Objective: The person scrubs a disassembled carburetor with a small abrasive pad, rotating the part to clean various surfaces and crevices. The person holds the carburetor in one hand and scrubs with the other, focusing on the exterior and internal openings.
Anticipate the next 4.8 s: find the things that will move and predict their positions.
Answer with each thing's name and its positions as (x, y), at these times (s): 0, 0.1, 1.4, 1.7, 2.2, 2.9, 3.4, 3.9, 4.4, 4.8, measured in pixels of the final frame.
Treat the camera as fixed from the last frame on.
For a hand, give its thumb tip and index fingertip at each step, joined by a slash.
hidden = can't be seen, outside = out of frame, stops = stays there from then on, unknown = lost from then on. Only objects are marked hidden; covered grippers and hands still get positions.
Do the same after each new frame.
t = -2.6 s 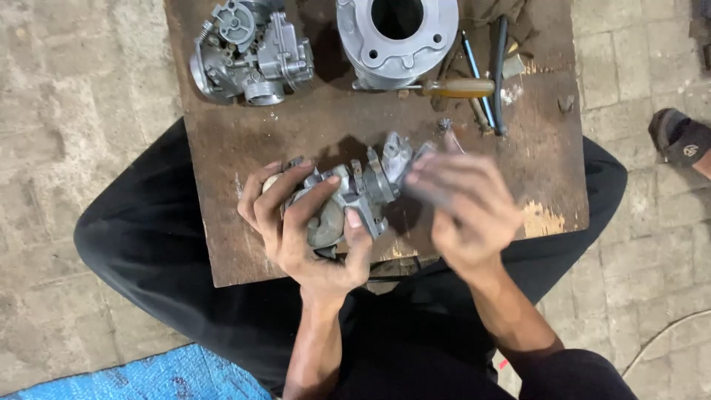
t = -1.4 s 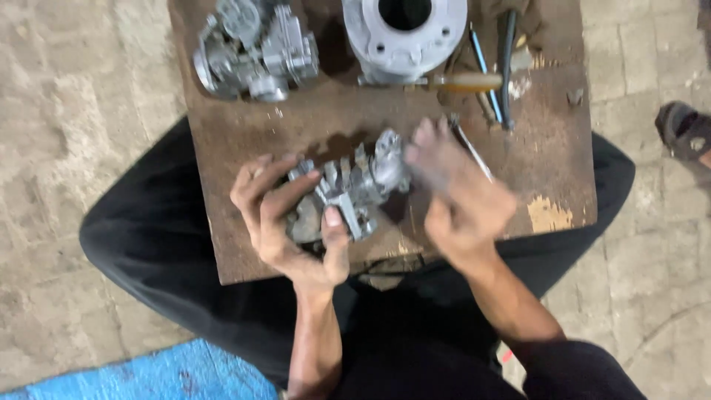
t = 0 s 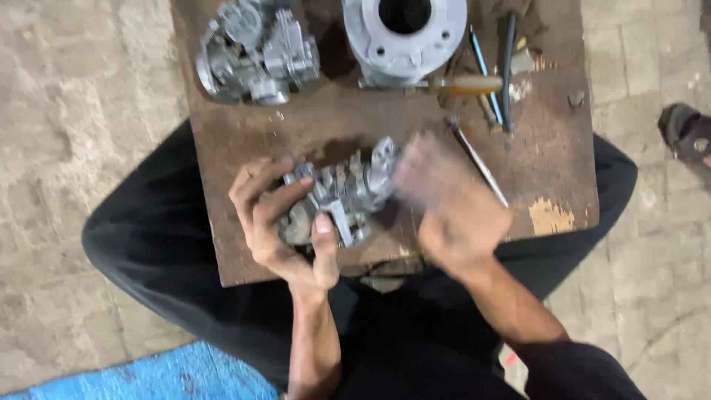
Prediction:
small grey metal carburetor: (338, 197) (339, 197) (309, 157) (315, 174) (372, 197) (366, 197) stops
small grey abrasive pad: (404, 180) (380, 204) (399, 174) (419, 175) (438, 181) (428, 214) (423, 213) (411, 226) (403, 244) (421, 210)
left hand: (330, 214)/(312, 181) (325, 213)/(307, 182) (363, 207)/(288, 127) (361, 196)/(307, 138) (414, 222)/(386, 167) (406, 217)/(381, 170) (418, 227)/(381, 167) (405, 213)/(383, 165) (400, 220)/(380, 168) (417, 221)/(383, 167)
right hand: (405, 214)/(392, 182) (385, 239)/(373, 215) (396, 184)/(398, 166) (414, 188)/(423, 173) (438, 198)/(439, 189) (425, 241)/(413, 230) (435, 244)/(426, 233) (422, 265)/(409, 262) (409, 278)/(400, 269) (431, 227)/(418, 226)

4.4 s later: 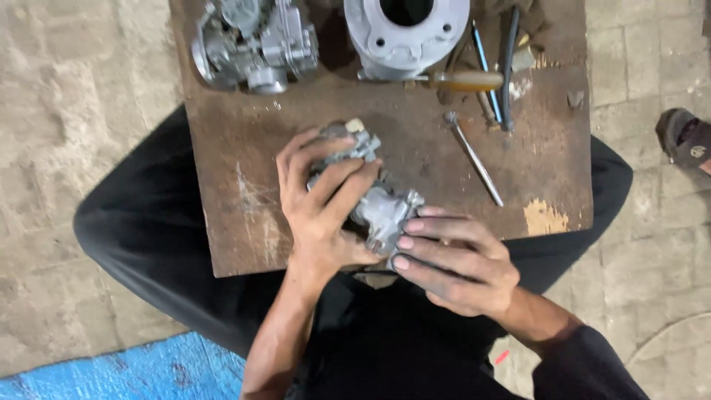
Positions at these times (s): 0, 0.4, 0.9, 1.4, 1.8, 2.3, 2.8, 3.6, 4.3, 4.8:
small grey metal carburetor: (367, 192) (366, 190) (365, 189) (366, 190) (370, 191) (369, 190) (370, 188) (373, 188) (377, 186) (379, 184)
small grey abrasive pad: (401, 242) (421, 209) (421, 211) (415, 227) (430, 183) (431, 188) (431, 197) (416, 229) (436, 183) (434, 180)
left hand: (399, 217)/(381, 165) (417, 219)/(385, 164) (415, 221)/(383, 162) (406, 221)/(385, 165) (416, 218)/(388, 165) (414, 217)/(386, 167) (412, 211)/(387, 164) (411, 213)/(392, 159) (442, 226)/(395, 159) (415, 199)/(390, 123)
right hand: (406, 276)/(398, 267) (430, 226)/(417, 225) (432, 229)/(413, 224) (417, 260)/(406, 262) (438, 205)/(427, 197) (430, 231)/(421, 206) (436, 225)/(430, 215) (416, 268)/(406, 253) (438, 205)/(437, 191) (440, 187)/(441, 188)

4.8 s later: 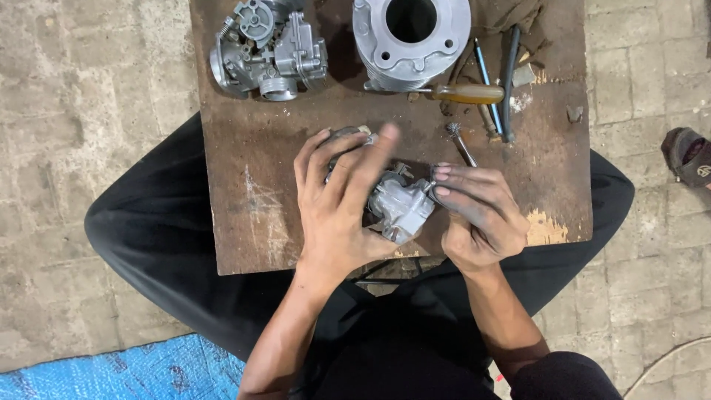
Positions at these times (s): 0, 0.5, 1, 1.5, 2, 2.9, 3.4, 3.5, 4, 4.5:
small grey abrasive pad: (435, 187) (437, 189) (432, 205) (430, 208) (435, 202) (426, 215) (438, 203) (441, 192) (429, 198) (438, 222)
left hand: (416, 204)/(393, 130) (418, 206)/(411, 156) (420, 205)/(409, 153) stops
right hand: (441, 194)/(441, 194) (441, 194)/(443, 196) (426, 245)/(426, 228) (425, 233)/(421, 231) (437, 229)/(432, 220) (432, 255)/(423, 233) (448, 215)/(438, 217) (452, 203)/(440, 206) (421, 220)/(416, 210) (433, 231)/(435, 219)

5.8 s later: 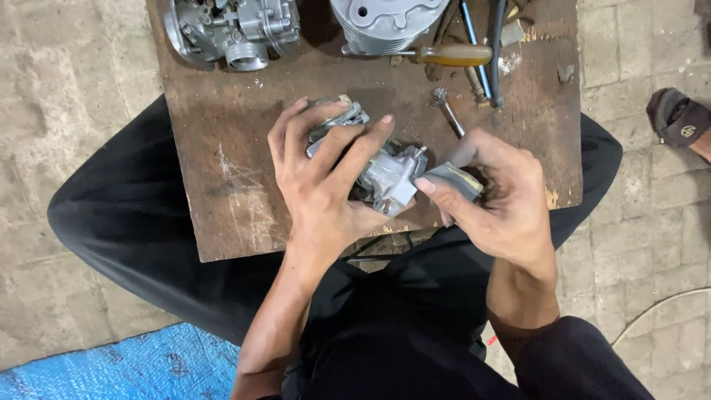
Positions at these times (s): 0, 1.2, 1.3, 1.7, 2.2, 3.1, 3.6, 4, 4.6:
small grey abrasive pad: (451, 182) (439, 171) (447, 178) (459, 187) (441, 177) (435, 157) (437, 164) (428, 181) (424, 185)
right hand: (419, 188)/(449, 188) (404, 175)/(435, 177) (416, 184)/(447, 187) (426, 197)/(447, 200) (437, 180)/(442, 174) (432, 176)/(429, 172) (435, 195)/(428, 183) (412, 204)/(412, 207) (415, 219)/(408, 216)

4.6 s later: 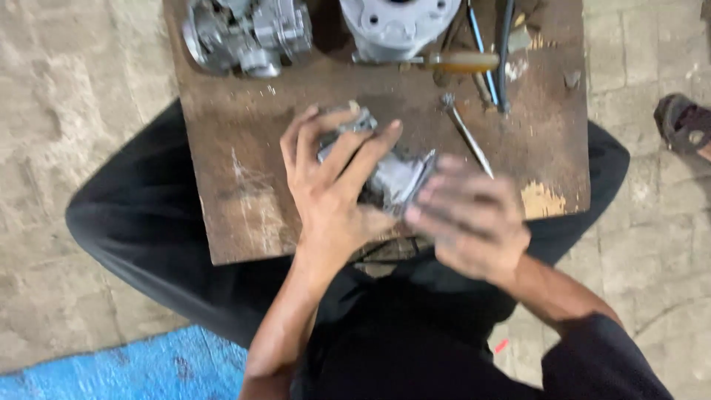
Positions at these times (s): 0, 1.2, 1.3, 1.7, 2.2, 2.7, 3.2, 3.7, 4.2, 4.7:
small grey abrasive pad: (424, 189) (414, 219) (416, 195) (420, 190) (399, 181) (404, 166) (406, 180) (407, 166) (418, 170) (522, 162)
left hand: (409, 182)/(400, 126) (395, 187)/(401, 128) (412, 174)/(399, 129) (410, 178)/(401, 126) (404, 177)/(400, 128) (423, 182)/(395, 122) (410, 183)/(401, 131) (403, 170)/(406, 127) (410, 174)/(409, 125) (420, 173)/(400, 122)
right hand: (416, 222)/(409, 219) (423, 249)/(410, 242) (425, 233)/(417, 216) (426, 229)/(420, 202) (410, 216)/(392, 195) (403, 190)/(392, 196) (412, 211)/(402, 206) (405, 182)/(396, 185) (410, 187)/(405, 191) (534, 145)/(525, 155)

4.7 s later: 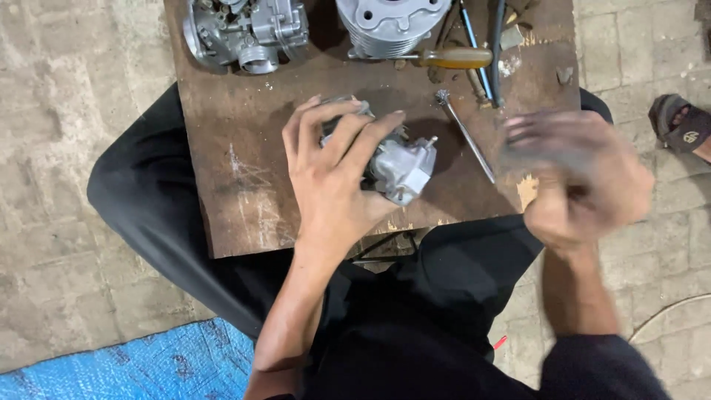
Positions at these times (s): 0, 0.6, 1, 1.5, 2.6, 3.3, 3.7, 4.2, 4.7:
small grey metal carburetor: (380, 152) (380, 156) (417, 160) (390, 157) (380, 157) stops
small grey abrasive pad: (522, 156) (470, 154) (491, 143) (492, 143) (441, 155) (437, 164) (444, 157) (430, 170) (464, 149)
left hand: (421, 166)/(401, 115) (374, 137)/(380, 101) (421, 178)/(433, 114) (411, 181)/(391, 124) (398, 180)/(376, 113) (399, 186)/(377, 116) stops
right hand: (534, 139)/(525, 148) (472, 151)/(472, 142) (497, 143)/(500, 133) (479, 149)/(487, 138) (446, 166)/(434, 162) (449, 195)/(436, 172) (446, 181)/(441, 165) (441, 205)/(426, 184) (470, 163)/(462, 154)

